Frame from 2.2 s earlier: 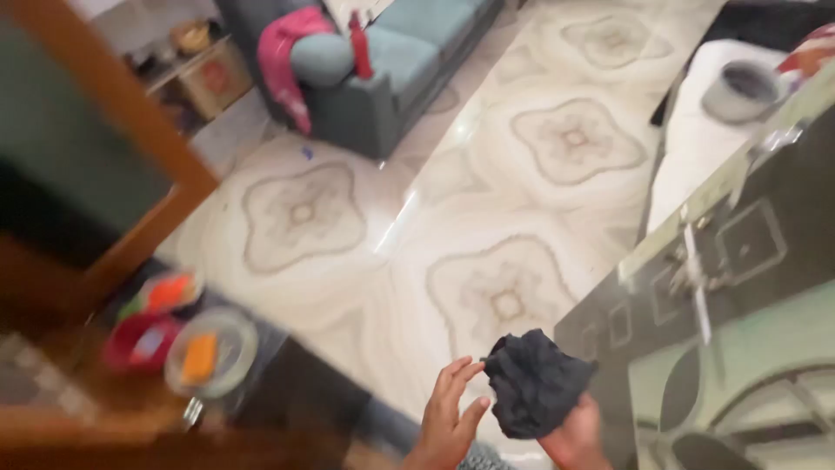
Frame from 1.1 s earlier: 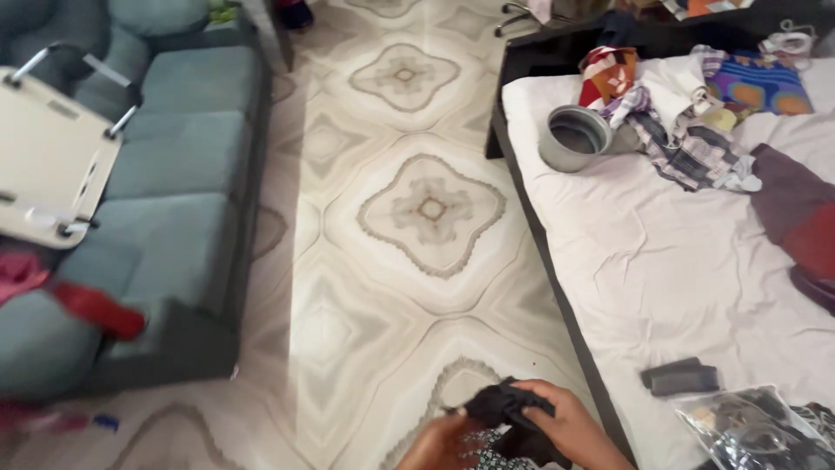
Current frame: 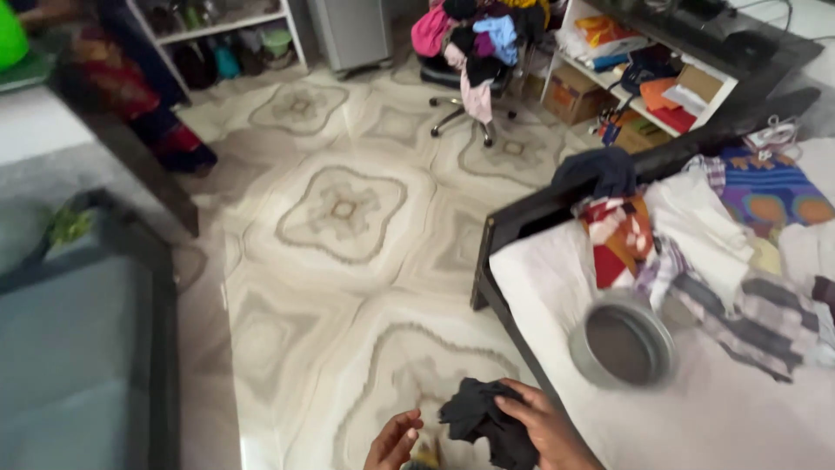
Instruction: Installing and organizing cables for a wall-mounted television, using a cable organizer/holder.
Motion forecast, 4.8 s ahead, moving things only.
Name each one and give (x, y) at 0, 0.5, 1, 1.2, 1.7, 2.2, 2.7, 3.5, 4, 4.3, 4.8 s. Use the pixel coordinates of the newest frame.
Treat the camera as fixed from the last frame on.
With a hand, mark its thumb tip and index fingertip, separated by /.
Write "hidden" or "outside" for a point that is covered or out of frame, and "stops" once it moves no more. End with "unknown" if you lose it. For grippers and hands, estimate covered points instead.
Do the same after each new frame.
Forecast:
black cloth: (489, 418) (462, 245) (462, 158) (467, 160) (473, 165) (516, 94) (562, 77) (590, 100) (571, 98) (557, 122) (576, 131)
black set-top box: (749, 50) (749, 50) (749, 50) (749, 50) (749, 50) (749, 50) (749, 50) (749, 50) (749, 50) (749, 50) (583, 113)
right hand: (499, 395)/(490, 384) (482, 239)/(478, 237) (473, 154)/(475, 153) (478, 154)/(479, 156) (486, 165)/(491, 167) (519, 94)/(526, 94) (564, 76)/(568, 78) (578, 99)/(595, 95) (558, 100)/(568, 92) (552, 130)/(557, 122) (556, 127)/(570, 131)

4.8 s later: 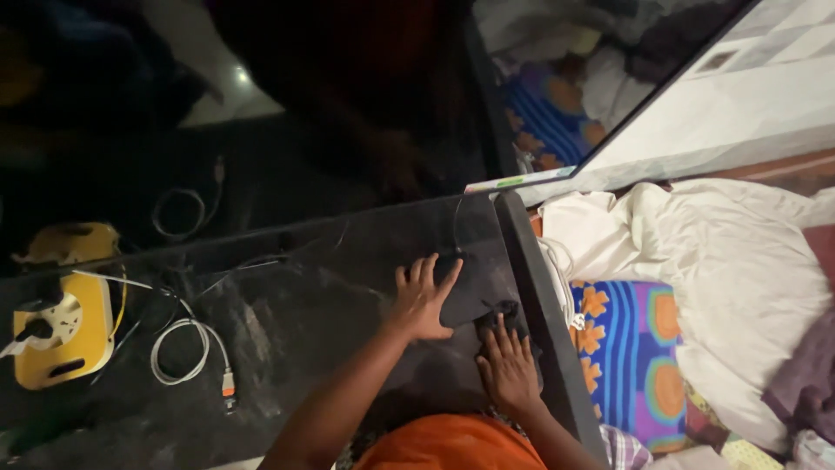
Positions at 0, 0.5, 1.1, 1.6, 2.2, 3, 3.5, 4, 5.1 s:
black cloth: (504, 326) hidden hidden (508, 269) (514, 319) (487, 267) (494, 300) (489, 256) (531, 305)
black set-top box: (467, 290) (485, 274) (450, 266) (462, 261) (444, 259) (448, 276) (457, 279) (452, 279) (464, 277)
left hand: (449, 331)/(458, 258) (476, 349)/(473, 267) (449, 329)/(449, 256) (451, 324)/(455, 256) (448, 319)/(455, 256) (449, 328)/(422, 250) (447, 324)/(428, 249) (452, 327)/(448, 254) (469, 315)/(466, 251)
right hand: (480, 358)/(490, 329) (455, 214)/(471, 198) (393, 325)/(386, 302) (496, 300)/(488, 271) (510, 314)/(515, 307) (471, 284)/(476, 259) (506, 335)/(497, 314) (500, 264)/(491, 255) (553, 298)/(537, 289)

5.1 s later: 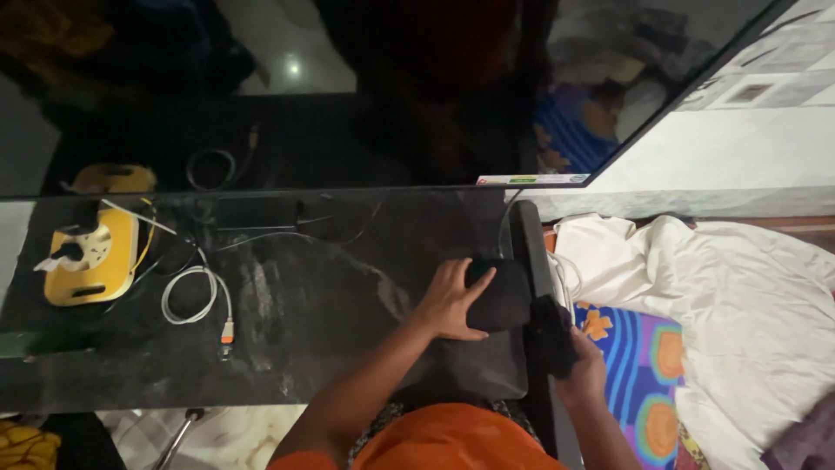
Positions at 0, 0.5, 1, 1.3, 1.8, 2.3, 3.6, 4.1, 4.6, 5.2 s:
black cloth: (551, 334) (431, 312) (435, 206) (427, 237) (413, 294) (352, 235) hidden (398, 251) (332, 234) (311, 192)
black set-top box: (496, 295) (479, 278) stops
coiled white cable with orange plug: (192, 295) (192, 295) (192, 295) (192, 295) (192, 295) (192, 295) (229, 253) (207, 272) (185, 282) (185, 282)
black power adapter brick: (256, 213) (256, 213) (256, 213) (256, 213) (256, 213) (256, 213) (256, 213) (256, 213) (256, 213) (280, 205)
left hand: (485, 333)/(493, 268) (400, 304)/(391, 263) (368, 317)/(348, 283) (377, 314)/(352, 279) (357, 310)/(336, 283) (303, 309)/(280, 288) (280, 266)/(276, 249) (302, 297)/(277, 267) (293, 312)/(267, 282) (282, 259)/(262, 221)
right hand: (575, 332)/(559, 320) (427, 353)/(425, 327) (407, 213)/(435, 192) (388, 208)/(400, 182) (392, 328)/(395, 291) (338, 272)/(337, 238) (268, 360)/(254, 333) (389, 285)/(386, 254) (343, 251)/(316, 236) (300, 218)/(287, 189)

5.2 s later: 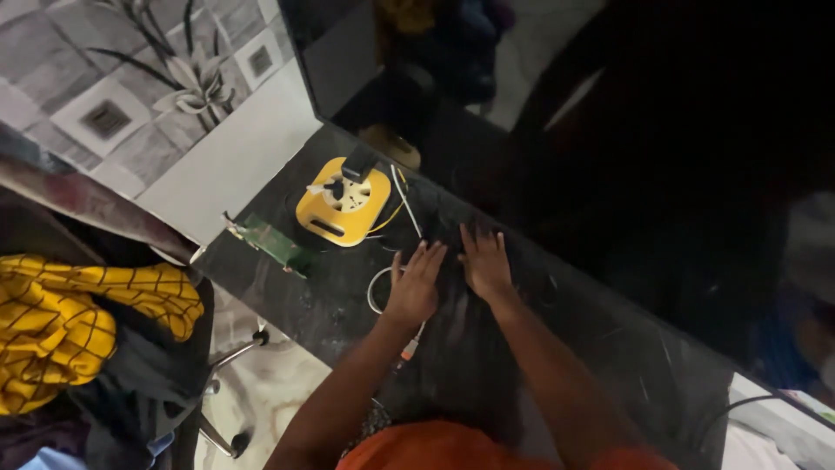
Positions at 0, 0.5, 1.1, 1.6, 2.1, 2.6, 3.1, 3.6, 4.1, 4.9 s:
black cloth: (483, 238) (510, 254) hidden hidden (428, 226) (466, 292) (513, 374) (535, 309) (487, 300) (365, 316)
black power adapter brick: (481, 237) (476, 237) (511, 252) (459, 278) (423, 295) (452, 254) (480, 230) (475, 213) stops
left hand: (434, 283)/(440, 245) (464, 266)/(472, 229) (485, 287)/(524, 239) (431, 306)/(475, 274) (411, 322)/(453, 289) (435, 284)/(476, 246) (461, 257)/(491, 215) (452, 266)/(452, 254) (450, 260)/(453, 229) (291, 281)/(271, 242)
right hand: (460, 254)/(464, 224) (485, 275)/(497, 244) (599, 296)/(595, 295) (522, 274)/(550, 259) (424, 253)/(418, 230) (527, 305)/(525, 303) (523, 407)/(518, 378) (505, 327)/(522, 297) (465, 335)/(470, 304) (357, 360)/(355, 321)

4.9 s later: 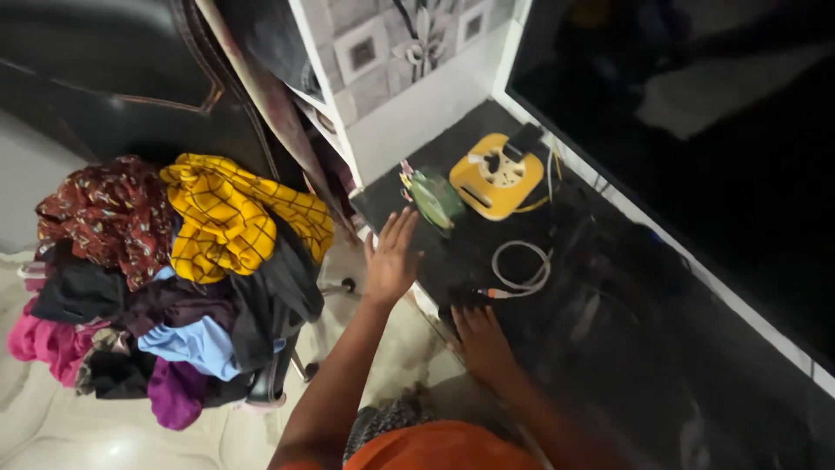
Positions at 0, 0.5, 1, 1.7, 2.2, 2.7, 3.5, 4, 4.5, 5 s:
black cloth: (467, 307) (471, 266) (441, 234) (472, 285) (400, 233) (464, 303) (439, 208) (496, 180) (498, 227) (500, 281)
green alarm clock: (433, 198) (419, 202) (333, 307) (287, 349) (298, 307) (350, 290) (359, 208) (337, 213) (352, 141) (428, 161)
left hand: (418, 255)/(413, 215) (410, 206)/(418, 182) (363, 312)/(327, 301) (328, 336)/(299, 344) (340, 313)/(324, 319) (377, 310)/(354, 309) (389, 262)/(357, 251) (384, 272)/(354, 251) (380, 218)/(356, 190) (434, 202)/(416, 176)
right hand: (449, 345)/(456, 308) (446, 289)/(465, 257) (429, 266)/(434, 233) (476, 313)/(465, 290) (402, 261)/(392, 246) (453, 333)/(447, 307) (422, 218)/(432, 200) (479, 158)/(503, 168) (392, 203)/(402, 194) (469, 288)/(496, 273)

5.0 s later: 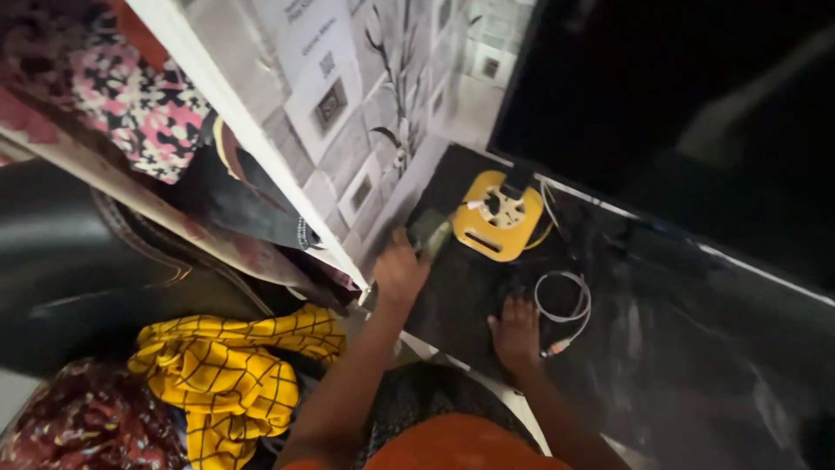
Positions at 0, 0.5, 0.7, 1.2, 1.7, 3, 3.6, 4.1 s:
black cloth: (515, 300) (528, 317) (511, 321) (513, 331) hidden (528, 309) (558, 308) (551, 399)
coiled white cable with orange plug: (562, 298) (562, 298) (562, 298) (562, 298) (562, 298) (562, 298) (562, 298) (624, 309)
yellow extension cord reel: (497, 215) (497, 215) (497, 215) (522, 205) (542, 226) (512, 219) (514, 234) (522, 228)
left hand: (428, 250)/(402, 231) (469, 261)/(467, 231) (500, 282)/(505, 256) (507, 262)/(510, 249) (518, 279)/(513, 261) (508, 270)/(521, 252) (502, 281)/(511, 269) (591, 349)/(603, 325)
right hand: (488, 318)/(509, 294) (525, 340)/(521, 318) (508, 350)/(498, 326) (496, 360)/(496, 328) (493, 289)/(495, 264) (493, 341)/(517, 313) (520, 324)/(545, 298) (557, 427)/(549, 399)

